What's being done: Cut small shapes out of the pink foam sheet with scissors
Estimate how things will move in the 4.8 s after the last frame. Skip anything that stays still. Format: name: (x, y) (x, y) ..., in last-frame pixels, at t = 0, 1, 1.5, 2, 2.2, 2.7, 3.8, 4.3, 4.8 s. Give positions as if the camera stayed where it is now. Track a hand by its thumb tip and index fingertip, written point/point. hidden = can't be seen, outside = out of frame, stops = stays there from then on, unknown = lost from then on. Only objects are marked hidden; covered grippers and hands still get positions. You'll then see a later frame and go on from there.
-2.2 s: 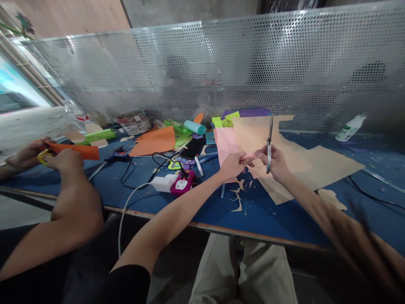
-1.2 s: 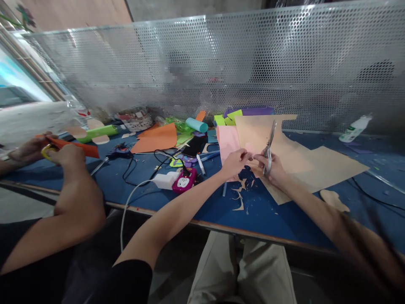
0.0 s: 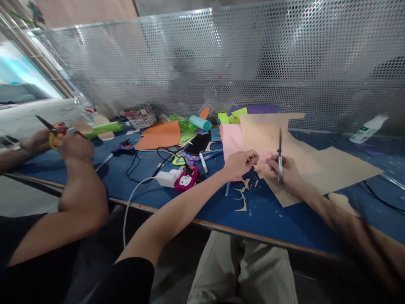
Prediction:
silver metal scissors: (280, 153) (291, 153) (281, 156) (269, 159) stops
small pink foam piece: (263, 160) (263, 157) (262, 157) (253, 151) stops
left hand: (257, 159)/(258, 161) (257, 155)/(256, 162) (262, 150)/(262, 157) (254, 142)/(252, 152) (259, 146)/(254, 157) stops
right hand: (266, 160)/(272, 167) (271, 158)/(269, 157) (262, 166)/(264, 166) unknown

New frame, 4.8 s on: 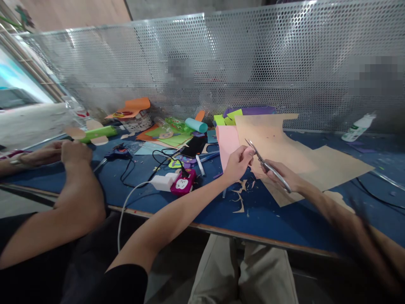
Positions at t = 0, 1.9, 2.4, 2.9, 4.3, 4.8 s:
left hand: (256, 150)/(252, 157) (248, 142)/(246, 149) (253, 146)/(250, 155) (256, 147)/(251, 157) (257, 148)/(251, 158) (259, 153)/(253, 161)
right hand: (267, 173)/(267, 175) (261, 168)/(260, 162) (266, 172)/(259, 172) (273, 173)/(263, 175) (265, 174)/(267, 175) (268, 175)/(265, 176)

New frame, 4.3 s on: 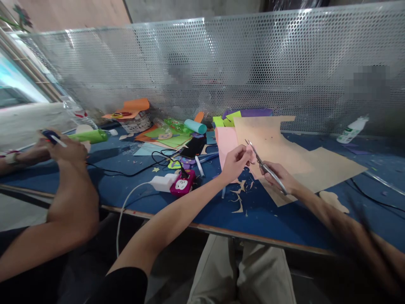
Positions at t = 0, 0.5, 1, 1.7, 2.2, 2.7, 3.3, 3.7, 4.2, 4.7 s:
silver metal scissors: (261, 163) (261, 163) (260, 164) (259, 164) (260, 165) (284, 142) (281, 146) (265, 161) (262, 163) (261, 164)
small pink foam piece: (251, 155) (252, 154) (253, 158) (254, 156) (255, 158) (256, 154) (260, 161) (247, 155) (252, 159) (253, 161)
left hand: (255, 149)/(249, 159) (257, 155)/(251, 162) (255, 151)/(255, 160) (250, 149)/(251, 159) (253, 151)/(251, 162) (254, 150)/(250, 159) (261, 158)/(258, 160) (251, 146)/(248, 155) (256, 151)/(250, 160) (256, 152)/(251, 159)
right hand: (263, 175)/(265, 176) (265, 176)/(263, 176) (268, 176)/(260, 177) (262, 175)/(264, 178) (266, 175)/(263, 178) (275, 153)/(272, 150) (262, 163)/(264, 150) (270, 176)/(256, 168) (271, 179)/(258, 175) (269, 179)/(260, 179)

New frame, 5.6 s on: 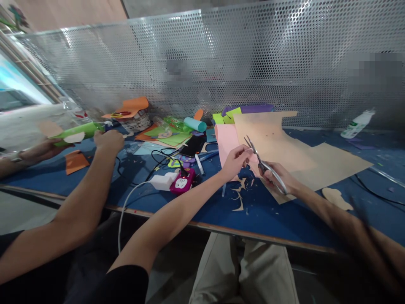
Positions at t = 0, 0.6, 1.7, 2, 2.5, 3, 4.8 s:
silver metal scissors: (261, 162) (260, 162) (279, 145) (282, 143) (276, 145) (288, 142) (269, 154)
small pink foam piece: (252, 158) (253, 157) (258, 161) (257, 160) (258, 158) (262, 157) (242, 146)
left hand: (255, 148)/(249, 156) (254, 148)/(249, 157) (258, 158)/(256, 163) (256, 153)/(255, 159) (260, 156)/(254, 160) (259, 160)/(256, 166) (250, 144)/(245, 149)
right hand: (266, 173)/(264, 177) (264, 173)/(261, 176) (261, 162)/(270, 157) (268, 155)/(275, 154) (262, 159)/(269, 158) (268, 155)/(275, 155) (262, 164)/(265, 162)

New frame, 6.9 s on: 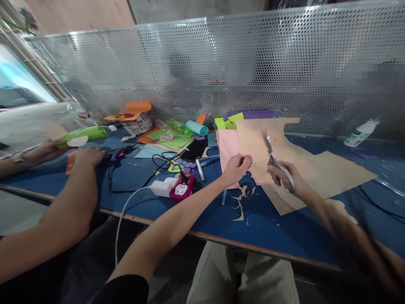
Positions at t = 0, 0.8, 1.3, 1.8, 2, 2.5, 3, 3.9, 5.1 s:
silver metal scissors: (273, 158) (277, 157) (282, 155) (284, 156) (284, 156) (279, 158) (277, 161) (285, 156) (278, 158)
small pink foam piece: (248, 159) (259, 166) (260, 167) (261, 166) (261, 165) (258, 164) (259, 165) (262, 166) (256, 164)
left hand: (250, 155)/(247, 166) (257, 174)/(254, 174) (255, 166)/(252, 172) (261, 168)/(258, 174) (261, 167)/(256, 175) (260, 165)/(256, 170) (260, 167)/(257, 173) (263, 168)/(264, 174) (260, 165)/(256, 167)
right hand: (268, 169)/(272, 174) (267, 168)/(271, 164) (267, 164)/(275, 165) (266, 164)/(275, 165) (267, 166)/(274, 165) (263, 169)/(270, 168) (263, 169)/(268, 169) (268, 165)/(275, 165) (263, 167)/(269, 166)

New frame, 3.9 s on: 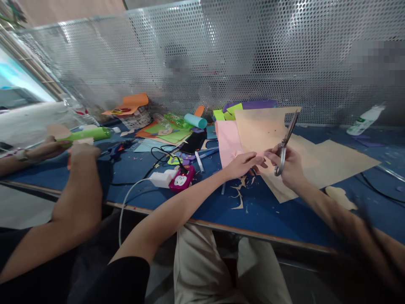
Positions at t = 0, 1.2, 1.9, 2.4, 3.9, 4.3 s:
silver metal scissors: (284, 144) (277, 146) (267, 154) (262, 159) stops
small pink foam piece: (261, 155) (255, 153) (250, 150) stops
left hand: (262, 157)/(264, 164) (259, 154)/(255, 157) (252, 146)/(248, 158) (251, 146)/(245, 159) (251, 144)/(242, 158) (253, 145)/(245, 160)
right hand: (267, 154)/(274, 154) (262, 157)/(269, 155) (261, 163)/(261, 165) (260, 169)/(265, 173) stops

